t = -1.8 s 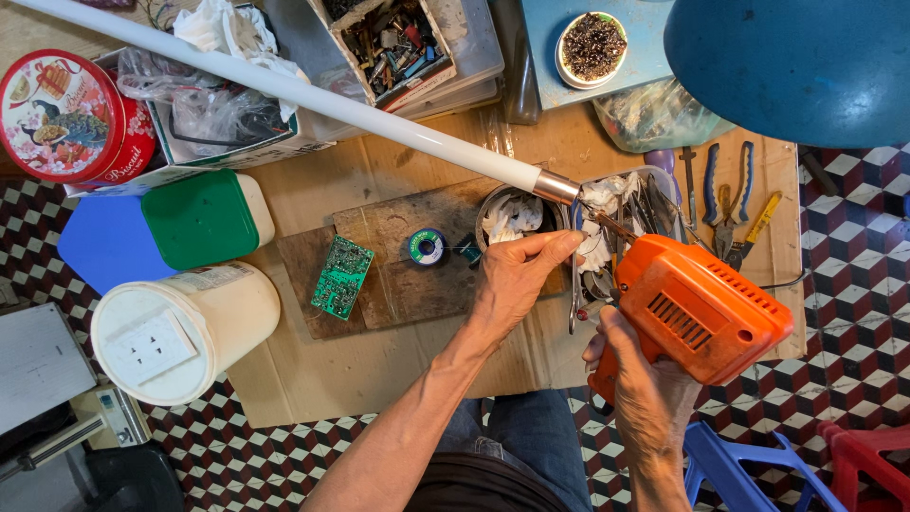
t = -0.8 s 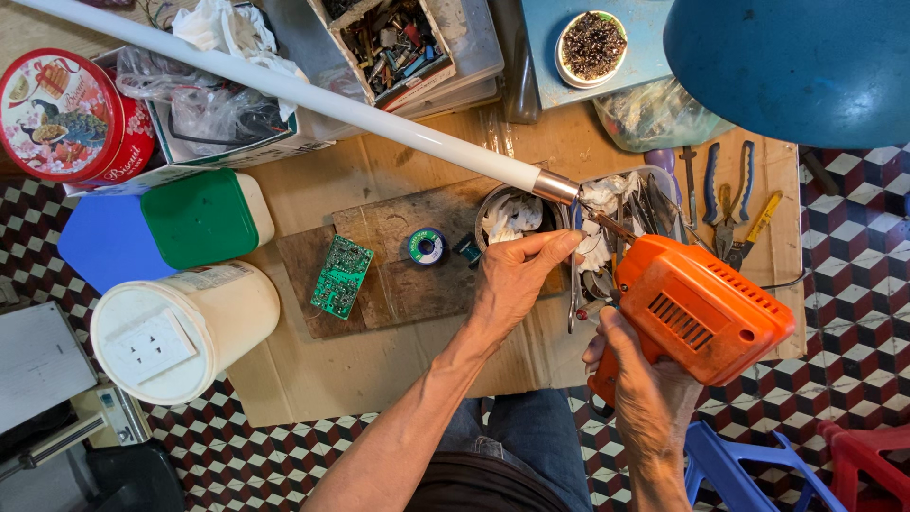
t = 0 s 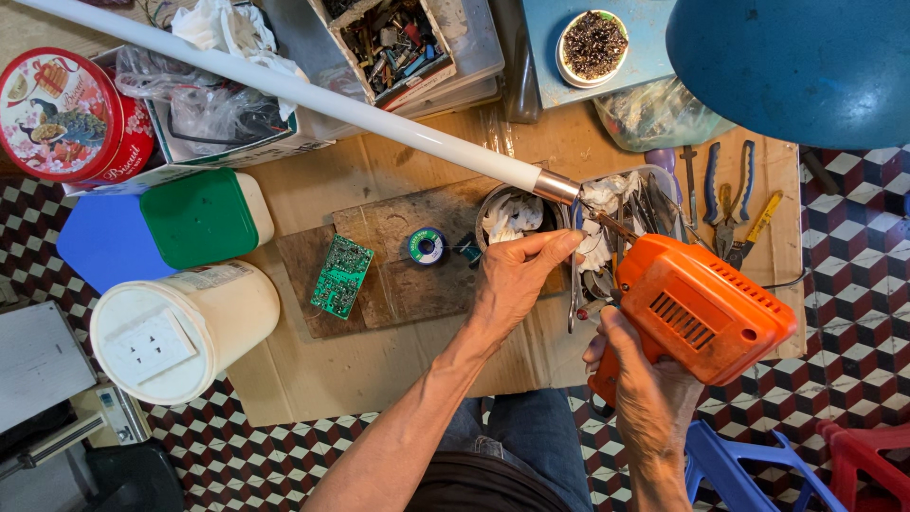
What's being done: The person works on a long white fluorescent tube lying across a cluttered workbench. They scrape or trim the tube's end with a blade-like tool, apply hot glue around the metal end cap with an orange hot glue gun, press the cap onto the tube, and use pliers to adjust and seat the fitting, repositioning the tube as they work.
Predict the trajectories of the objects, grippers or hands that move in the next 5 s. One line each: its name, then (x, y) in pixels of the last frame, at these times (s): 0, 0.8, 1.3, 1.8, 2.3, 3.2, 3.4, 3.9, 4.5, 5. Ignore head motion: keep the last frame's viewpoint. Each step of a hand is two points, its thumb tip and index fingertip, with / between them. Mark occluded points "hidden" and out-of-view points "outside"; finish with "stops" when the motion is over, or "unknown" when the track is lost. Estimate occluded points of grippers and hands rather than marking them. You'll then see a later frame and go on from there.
orange soldering gun: (695, 309) (695, 309) (695, 309) (694, 310) (695, 308) (714, 317) (715, 319) (722, 321) stops
right hand: (609, 312)/(627, 302) (609, 314)/(626, 303) (608, 313)/(628, 302) (609, 313)/(622, 305) (610, 311)/(628, 299) (625, 318)/(634, 308) (626, 318)/(635, 309) (634, 318)/(647, 306) (637, 317)/(645, 310) (637, 319)/(631, 324)

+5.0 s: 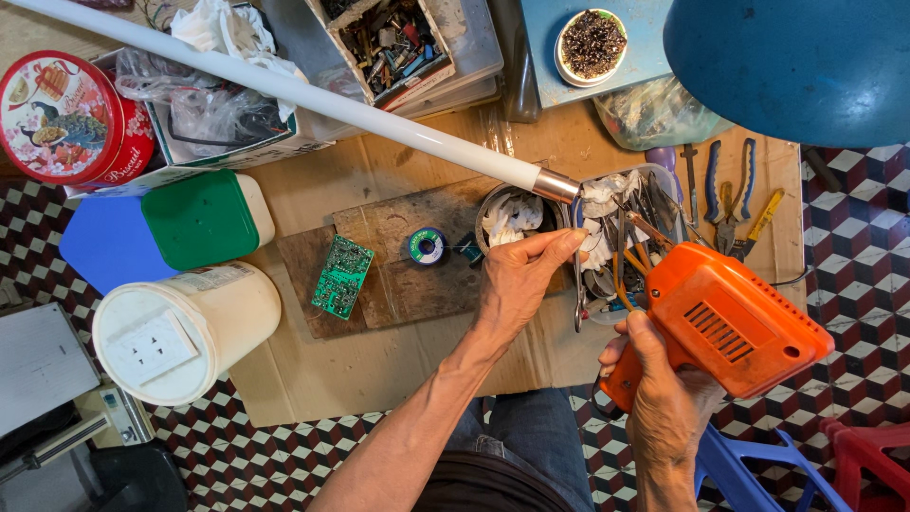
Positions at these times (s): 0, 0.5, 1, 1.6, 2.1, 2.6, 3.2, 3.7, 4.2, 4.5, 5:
orange soldering gun: (727, 321) (728, 320) (728, 320) (728, 320) (728, 320) (726, 319) (756, 331) (686, 274) (670, 268) stops
right hand: (638, 318)/(632, 323) (636, 317)/(631, 322) (638, 318)/(635, 319) (636, 317)/(630, 322) (640, 319)/(643, 311) (638, 318)/(639, 313) (701, 310)/(753, 315) (679, 308)/(733, 286) (644, 312)/(658, 289) (591, 327)/(599, 296) (585, 323)/(586, 289)

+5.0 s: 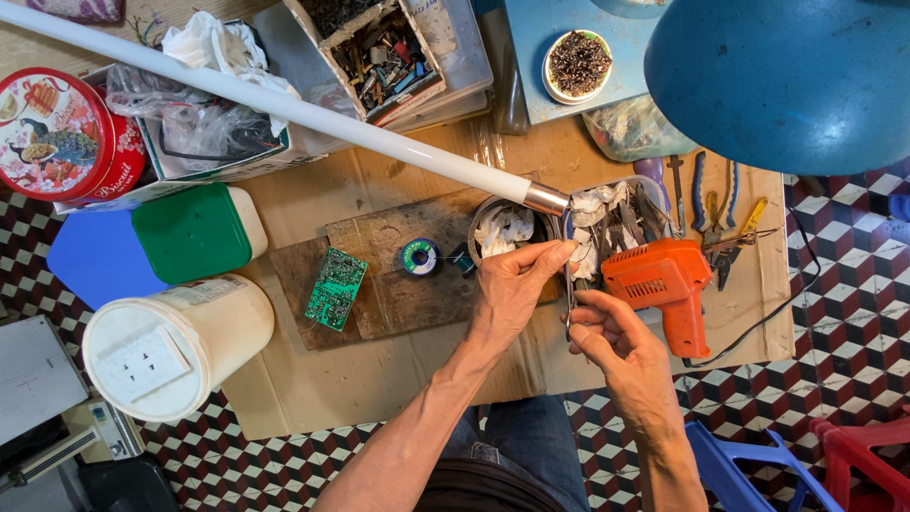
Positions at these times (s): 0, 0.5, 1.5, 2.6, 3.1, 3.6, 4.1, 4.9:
right hand: (578, 332)/(578, 298) (574, 329)/(571, 299) (574, 328)/(582, 293) (563, 324)/(562, 297) (556, 324)/(558, 297) stops

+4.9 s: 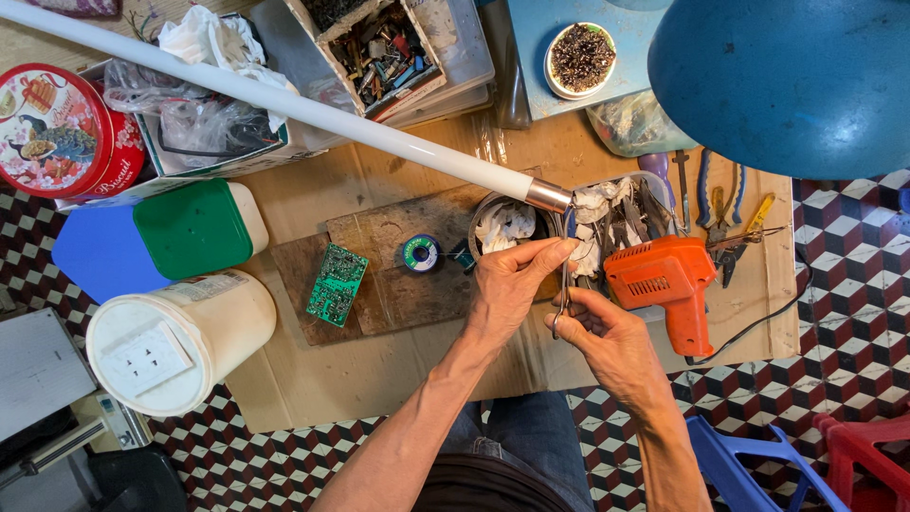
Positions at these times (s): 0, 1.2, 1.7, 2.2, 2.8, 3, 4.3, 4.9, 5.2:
long white tube with metal end cap: (289, 104) (289, 104) (285, 104) (286, 111) (282, 121) stops
steel scissor-handled forceps: (564, 279) (566, 281) (588, 271) (582, 263) (591, 269) (588, 269) (572, 301) (556, 305) (556, 301)
thin red wire: (590, 247) (588, 247) hidden hidden hidden hidden (627, 319) stops
left hand: (563, 250)/(569, 243) (560, 253)/(568, 247) (507, 207)/(507, 209) (499, 196)/(510, 194) (495, 213)/(507, 190) (494, 214)/(506, 191) (495, 214)/(498, 189) stops
right hand: (553, 324)/(555, 297) (551, 328)/(554, 298) (562, 312)/(568, 299) (562, 306)/(578, 294) (571, 313)/(583, 296) (570, 314)/(583, 296) (574, 344)/(543, 336) (554, 347)/(530, 337) (547, 346)/(531, 334)

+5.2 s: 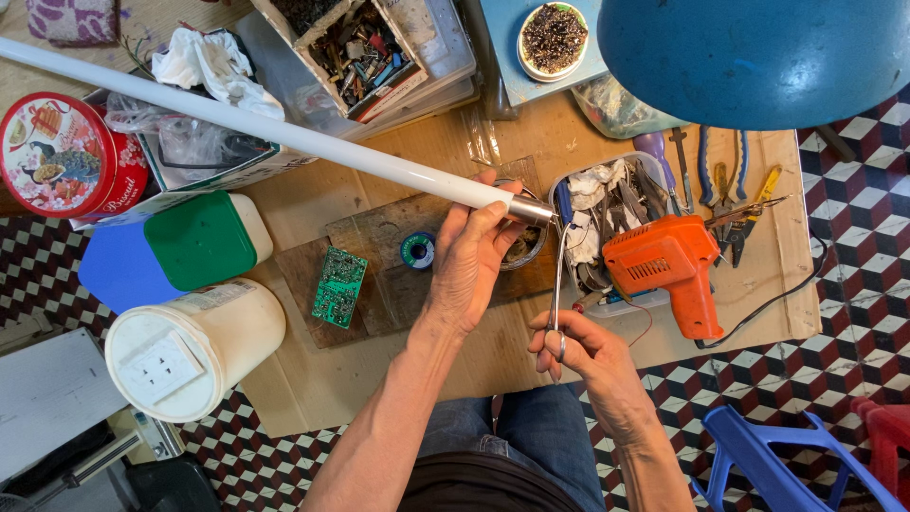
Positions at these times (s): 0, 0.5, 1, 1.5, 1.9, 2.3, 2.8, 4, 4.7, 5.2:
left hand: (494, 207)/(493, 174) (498, 204)/(497, 186) (509, 192)/(495, 191) (512, 184)/(505, 186) stops

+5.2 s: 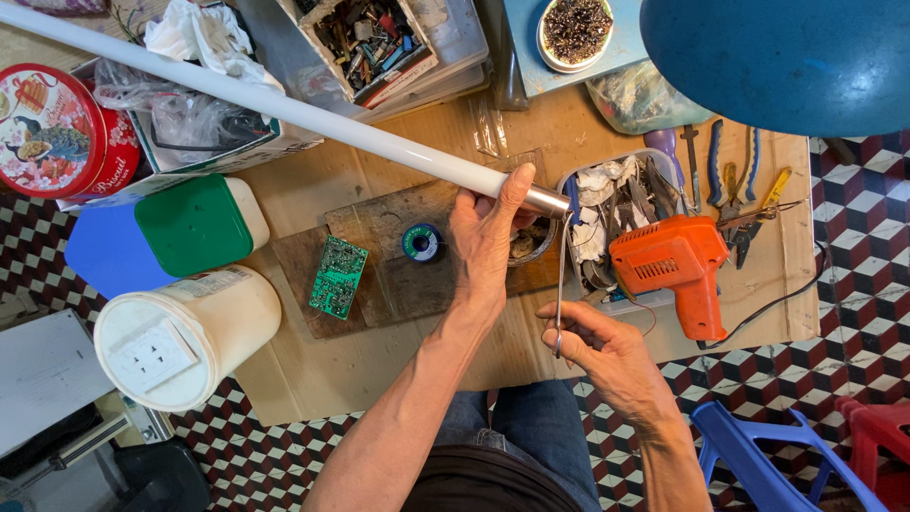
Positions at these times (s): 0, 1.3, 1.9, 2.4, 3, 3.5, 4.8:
long white tube with metal end cap: (287, 110) (285, 109) (286, 110) (288, 108) (286, 108) (287, 109) (269, 96)
left hand: (522, 179)/(511, 181) (518, 183)/(519, 185) (517, 183)/(519, 185) (517, 179)/(519, 183) (518, 180)/(521, 181) (515, 199)/(521, 194) (564, 258)/(572, 255)
right hand: (549, 340)/(543, 317) (556, 338)/(547, 314) (555, 339)/(547, 315) (557, 337)/(549, 312) (558, 335)/(549, 310) (557, 337)/(551, 308) (599, 302)/(591, 276)

